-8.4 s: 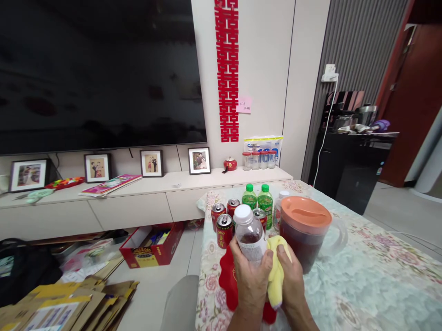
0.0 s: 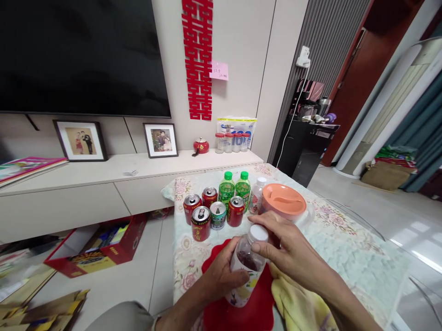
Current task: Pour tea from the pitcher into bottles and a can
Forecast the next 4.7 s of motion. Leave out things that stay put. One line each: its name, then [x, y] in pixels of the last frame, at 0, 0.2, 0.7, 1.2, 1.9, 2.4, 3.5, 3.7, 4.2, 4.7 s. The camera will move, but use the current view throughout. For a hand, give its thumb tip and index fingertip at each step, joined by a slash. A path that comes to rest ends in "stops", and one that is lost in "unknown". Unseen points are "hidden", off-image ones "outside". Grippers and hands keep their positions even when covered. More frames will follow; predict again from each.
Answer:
clear bottle with yellow fruit label: [246, 268] [246, 267] [245, 266] [242, 262] [242, 267] [241, 269] [240, 265] stops
left hand: [252, 273]/[254, 247] [254, 274]/[253, 244] [251, 270]/[253, 244] [249, 267]/[250, 244] [247, 270]/[253, 248] [245, 270]/[251, 248] [246, 268]/[249, 244] [245, 266]/[249, 243] [242, 263]/[248, 239] [243, 262]/[248, 241]
right hand: [250, 240]/[245, 223] [251, 238]/[251, 233] [258, 237]/[245, 228] [257, 233]/[244, 233] [255, 241]/[253, 241] [262, 233]/[253, 247] [248, 240]/[244, 234] [246, 240]/[245, 231] [246, 233]/[237, 220] [246, 227]/[249, 234]

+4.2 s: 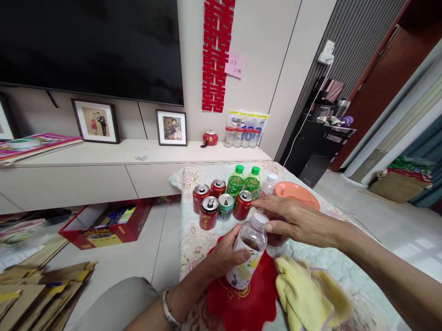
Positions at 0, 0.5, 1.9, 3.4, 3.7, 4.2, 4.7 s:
clear bottle with yellow fruit label: [247, 252] [247, 254] [359, 266] [322, 190] stops
clear bottle with red fruit label: [267, 188] [267, 188] [267, 188] [267, 188] [267, 188] [269, 180] [270, 224]
white bottle cap: [273, 177] [273, 177] [273, 177] [273, 177] [273, 177] [282, 185] [306, 207]
left hand: [252, 254]/[256, 233] [253, 254]/[256, 235] [246, 238]/[252, 234] [250, 245]/[253, 240] [251, 245]/[250, 237] [246, 251]/[246, 240] [239, 235]/[241, 221]
right hand: [259, 225]/[249, 213] [257, 221]/[259, 227] [360, 219]/[351, 214] [320, 178]/[324, 174] [279, 173]/[280, 172] [272, 171]/[277, 169] [292, 218]/[297, 218]

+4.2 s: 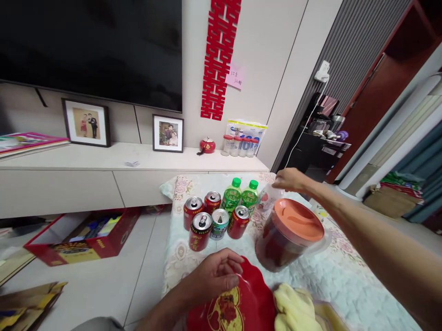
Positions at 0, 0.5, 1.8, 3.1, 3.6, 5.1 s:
clear bottle with red fruit label: [268, 196] [273, 263] [240, 284] [229, 276] [233, 260] [237, 255]
white bottle cap: [283, 206] [317, 243] [288, 280] hidden hidden hidden
pitcher with orange lid: [290, 235] [290, 235] [290, 235] [289, 232] [290, 232] [303, 243]
left hand: [242, 283]/[241, 266] [234, 266]/[237, 244] [254, 315]/[245, 260] [240, 285]/[234, 246] [249, 274]/[238, 232] [249, 273]/[238, 231]
right hand: [271, 185]/[275, 183] [298, 254]/[303, 252] [287, 286]/[273, 278] [325, 230]/[316, 238] [327, 230]/[323, 245] [336, 220]/[356, 238]

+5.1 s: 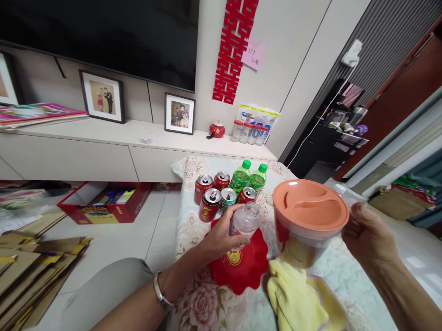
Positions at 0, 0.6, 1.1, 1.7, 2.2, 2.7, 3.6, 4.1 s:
pitcher with orange lid: [307, 223] [299, 223] [298, 221] [298, 220] [298, 220] stops
right hand: [345, 202]/[362, 222] [337, 201]/[352, 222] [333, 199]/[343, 216] [331, 194]/[339, 210] [333, 192]/[349, 214] [333, 191]/[345, 210] [335, 189]/[339, 205] [336, 188]/[349, 209]

